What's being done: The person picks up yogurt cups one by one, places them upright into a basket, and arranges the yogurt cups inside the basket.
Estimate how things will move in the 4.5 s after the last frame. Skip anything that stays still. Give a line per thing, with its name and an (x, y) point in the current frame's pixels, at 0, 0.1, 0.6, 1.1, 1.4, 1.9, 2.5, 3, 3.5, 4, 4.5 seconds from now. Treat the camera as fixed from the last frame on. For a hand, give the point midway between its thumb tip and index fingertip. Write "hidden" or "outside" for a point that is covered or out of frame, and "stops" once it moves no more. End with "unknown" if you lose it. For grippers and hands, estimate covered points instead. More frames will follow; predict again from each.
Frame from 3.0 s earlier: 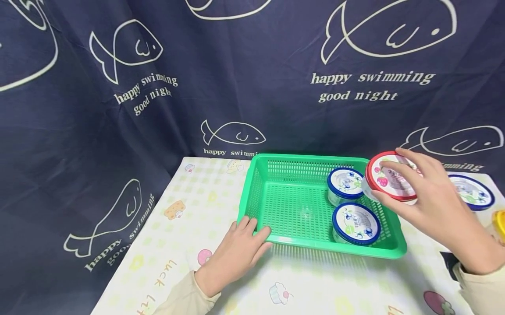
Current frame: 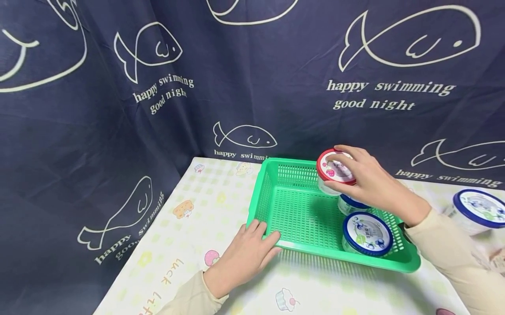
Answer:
yogurt cup with red lid: (335, 171) (333, 172) (322, 174) (320, 178) (318, 180) (318, 184) (316, 187) (317, 188) (318, 190) stops
right hand: (333, 174) (331, 173) (321, 175) (316, 177) (315, 179) (314, 182) (314, 187) (315, 186) (318, 184) (329, 186) (342, 185)

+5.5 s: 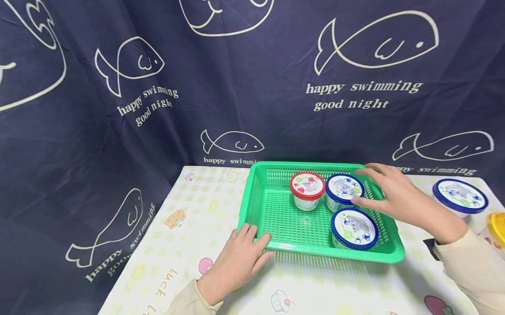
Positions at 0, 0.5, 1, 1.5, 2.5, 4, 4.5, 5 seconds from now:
right hand: (360, 188) (379, 193) (397, 192) (418, 193) (479, 192) unknown

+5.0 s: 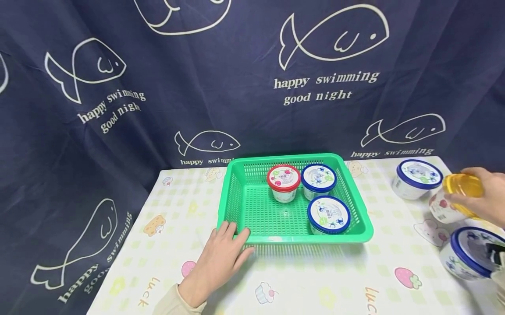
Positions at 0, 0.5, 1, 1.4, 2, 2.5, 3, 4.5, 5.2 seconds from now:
yogurt cup with yellow lid: hidden (448, 195) (426, 192) (414, 192) (411, 188) (412, 189) (405, 191) (317, 189) (294, 196)

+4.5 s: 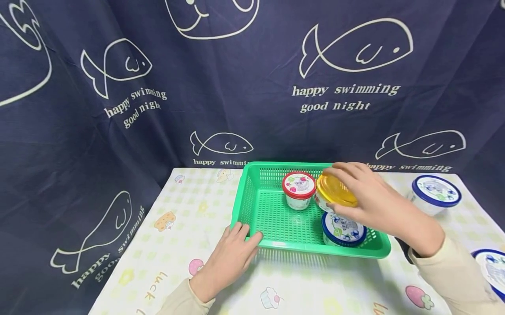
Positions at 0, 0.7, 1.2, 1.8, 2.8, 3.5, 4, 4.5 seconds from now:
yogurt cup with yellow lid: (335, 193) (311, 200) (306, 215) (303, 223) stops
right hand: (332, 189) (307, 196) (302, 210) (298, 220) (305, 213) (338, 206) (366, 208) (386, 216)

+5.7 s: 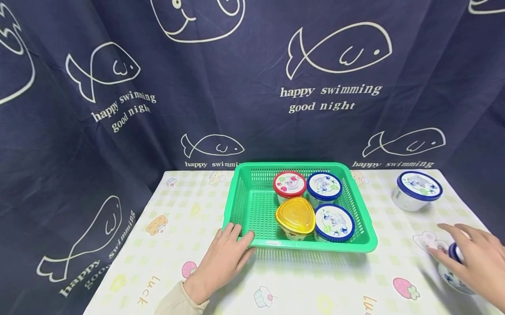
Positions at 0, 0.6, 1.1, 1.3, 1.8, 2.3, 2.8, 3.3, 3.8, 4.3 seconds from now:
yogurt cup with blue lid: (460, 266) (462, 264) (461, 264) (459, 264) (454, 259) (430, 236) (416, 222) (398, 207) (378, 196) (354, 186)
right hand: (439, 237) (449, 244) (448, 245) (450, 244) (449, 240) (429, 222) (417, 212) (401, 202) (385, 194) (364, 183)

